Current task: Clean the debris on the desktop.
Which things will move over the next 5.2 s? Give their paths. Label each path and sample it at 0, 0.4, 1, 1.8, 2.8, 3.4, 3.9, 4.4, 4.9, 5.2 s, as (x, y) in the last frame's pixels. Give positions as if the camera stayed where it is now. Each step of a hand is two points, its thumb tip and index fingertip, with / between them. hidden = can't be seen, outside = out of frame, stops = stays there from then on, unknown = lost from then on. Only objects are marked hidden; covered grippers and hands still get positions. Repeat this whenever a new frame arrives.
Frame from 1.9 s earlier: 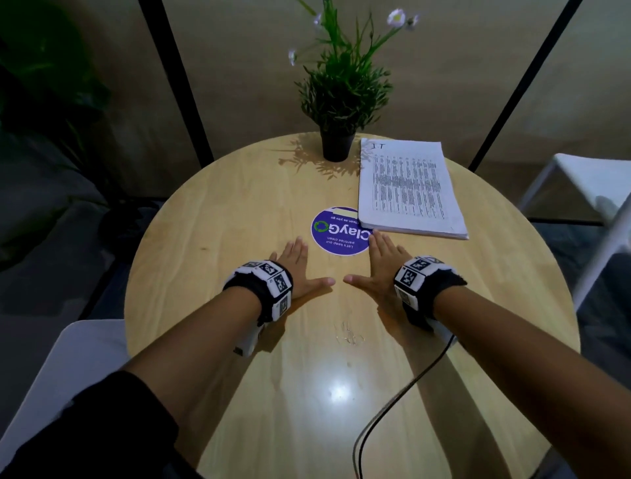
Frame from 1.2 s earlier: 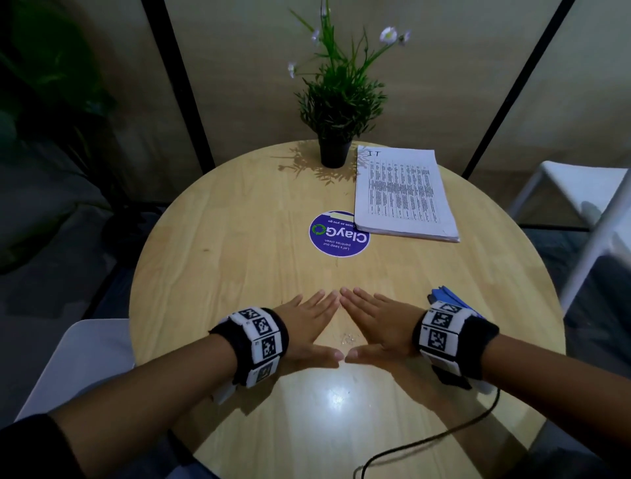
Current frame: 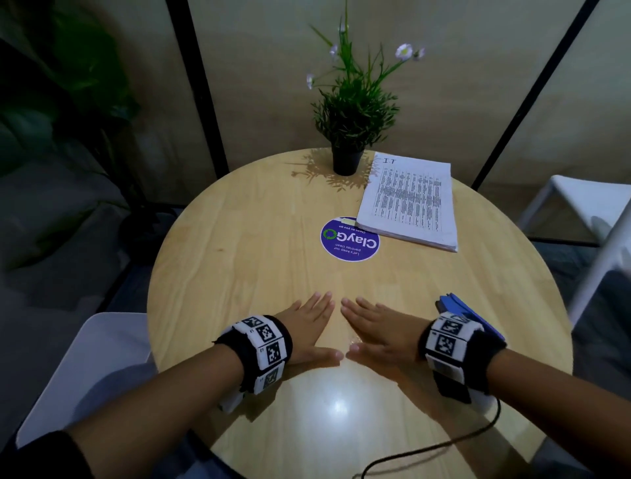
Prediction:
left hand: (340, 355)/(334, 302) (270, 367)/(246, 312) (322, 385)/(274, 319) (325, 364)/(294, 306) (309, 327)/(326, 339) (320, 316)/(300, 284) (345, 334)/(339, 305) (331, 351)/(339, 373) (309, 304)/(309, 320) (334, 309)/(329, 319)
right hand: (347, 347)/(342, 306) (401, 329)/(386, 298) (344, 363)/(342, 301) (350, 361)/(348, 311) (321, 295)/(334, 319) (406, 327)/(433, 310) (343, 340)/(364, 308) (377, 347)/(386, 354) (368, 311)/(370, 311) (349, 315)/(354, 316)

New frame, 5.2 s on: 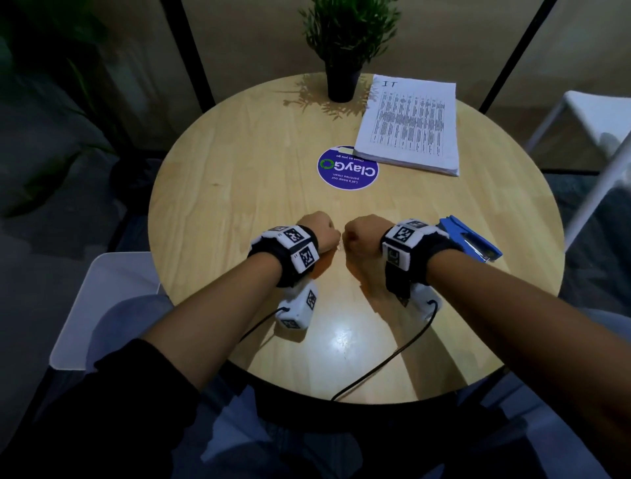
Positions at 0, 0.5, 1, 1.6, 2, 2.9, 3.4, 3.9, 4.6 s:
small bunch of loose metal staples: (341, 262) (341, 262) (341, 262) (341, 262) (341, 262) (341, 262) (341, 262) (378, 271) (376, 267)
left hand: (333, 234)/(329, 245) (322, 234)/(318, 241) (277, 224)/(281, 237) (220, 302)/(227, 311) (301, 274)/(303, 293) (314, 260)/(317, 275) (347, 267)/(347, 258) (354, 264)/(358, 253) (350, 267)/(351, 256)
right hand: (348, 240)/(353, 242) (345, 237)/(352, 237) (346, 253)/(337, 248) (346, 248)/(341, 246) (369, 243)/(357, 248) (346, 266)/(349, 268) (376, 251)/(376, 249) (371, 254)/(371, 252) (379, 253)/(379, 253)

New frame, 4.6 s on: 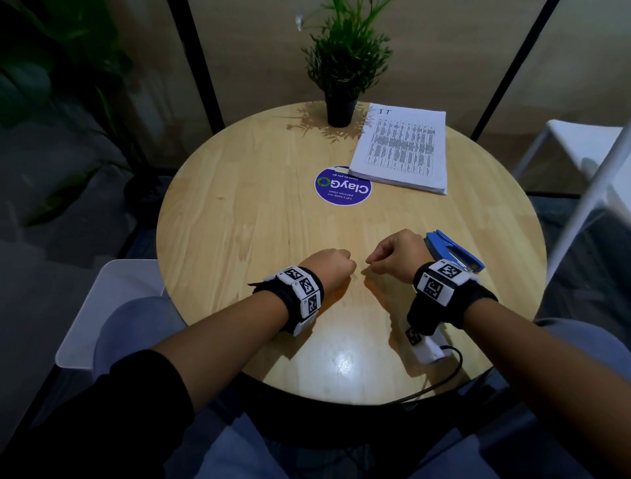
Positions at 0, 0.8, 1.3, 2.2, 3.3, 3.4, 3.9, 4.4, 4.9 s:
small bunch of loose metal staples: (354, 266) (279, 232) (107, 249) (88, 291) hidden hidden hidden hidden hidden
left hand: (341, 276)/(343, 266) (281, 231)/(281, 232) (111, 251)/(113, 257) (102, 292)/(90, 299) (222, 239)/(229, 208) (256, 242)/(263, 217) (327, 298)/(327, 261) (330, 296)/(335, 269) (320, 267)/(319, 263)
right hand: (368, 263)/(368, 263) (336, 252)/(335, 250) (168, 238)/(165, 237) (114, 267)/(108, 271) (326, 258)/(309, 227) (353, 259)/(340, 227) (329, 310)/(354, 257) (337, 310)/(348, 265) (338, 278)/(336, 266)

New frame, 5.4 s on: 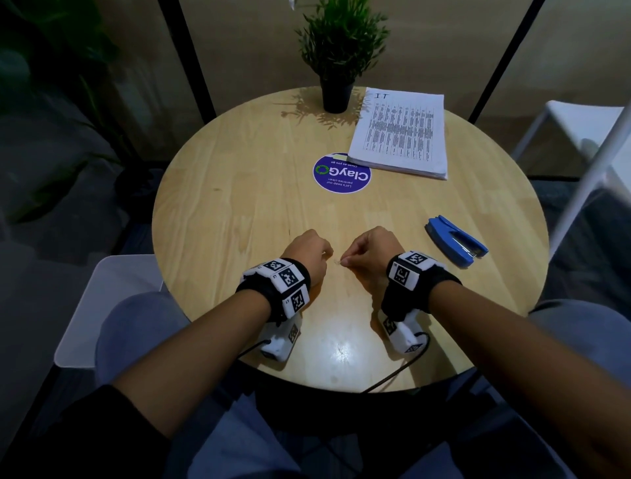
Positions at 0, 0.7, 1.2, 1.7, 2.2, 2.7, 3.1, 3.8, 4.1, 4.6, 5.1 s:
few tiny metal staples: (340, 262) (356, 249) (363, 243) (363, 242) (360, 244) (264, 234) (137, 241) (100, 258) (96, 267) hidden hidden
left hand: (323, 256)/(331, 251) (345, 258)/(343, 252) (347, 265)/(349, 247) (350, 259)/(348, 256) (342, 251)/(339, 254) (243, 223)/(242, 226) (138, 242)/(133, 248) (100, 282)/(98, 284) (98, 279)/(101, 283) (95, 270)/(83, 289) (82, 270)/(80, 267)
right hand: (340, 260)/(343, 262) (359, 247)/(356, 247) (360, 243)/(360, 245) (360, 242)/(361, 245) (359, 244)/(357, 247) (266, 236)/(268, 236) (148, 239)/(153, 241) (111, 258)/(116, 256) (107, 267)/(113, 263) (109, 266)/(108, 269) (127, 251)/(105, 256)

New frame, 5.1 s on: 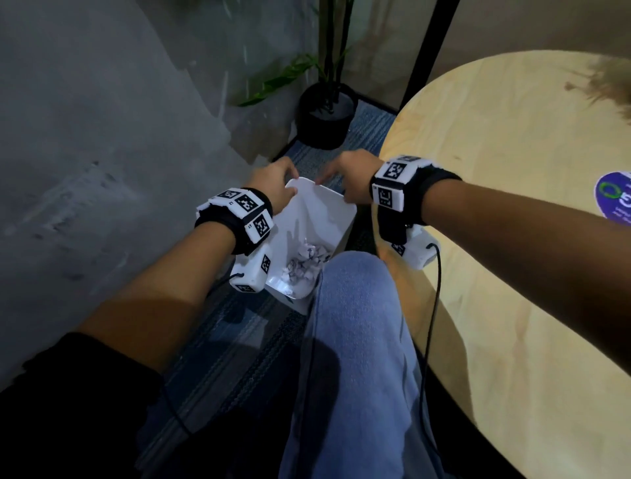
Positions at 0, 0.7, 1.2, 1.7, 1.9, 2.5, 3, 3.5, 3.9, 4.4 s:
left hand: (295, 188)/(293, 184) (534, 207)/(556, 197) (566, 326)/(568, 275) (611, 382)/(600, 322) (615, 326)/(601, 337) (610, 332)/(618, 350) (612, 338)/(606, 357) (616, 347)/(613, 312) (602, 327)/(611, 312) (615, 330)/(623, 314)
right hand: (346, 189)/(319, 184) (569, 266)/(550, 239) outside (613, 382)/(624, 321) outside outside/(623, 353) outside/(626, 353) (622, 350)/outside (623, 341)/(625, 335) (610, 335)/(619, 322)

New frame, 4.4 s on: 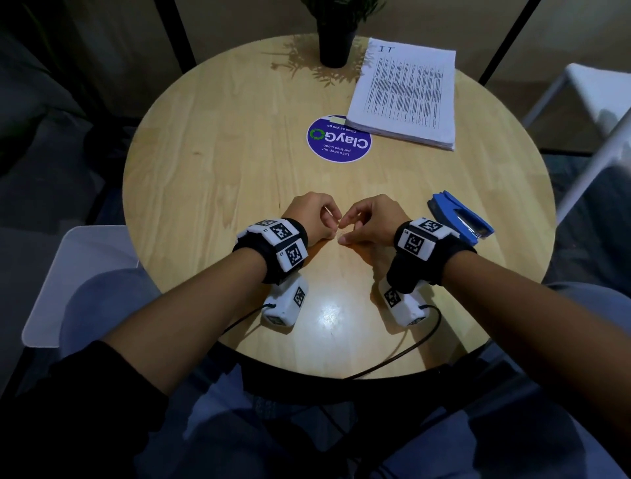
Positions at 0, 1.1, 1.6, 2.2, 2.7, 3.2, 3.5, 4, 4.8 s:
left hand: (336, 233)/(338, 219) (330, 235)/(334, 223) (340, 225)/(343, 221) (332, 225)/(333, 226) (349, 234)/(349, 230) (352, 236)/(345, 227) (355, 241)/(348, 226) (347, 228)/(344, 221) (329, 218)/(333, 218)
right hand: (336, 238)/(339, 226) (345, 220)/(345, 226) (357, 220)/(355, 225) (355, 223)/(356, 226) (350, 229)/(354, 229) (349, 233)/(353, 230) (353, 236)/(352, 231) (357, 236)/(357, 228) (345, 234)/(342, 226)

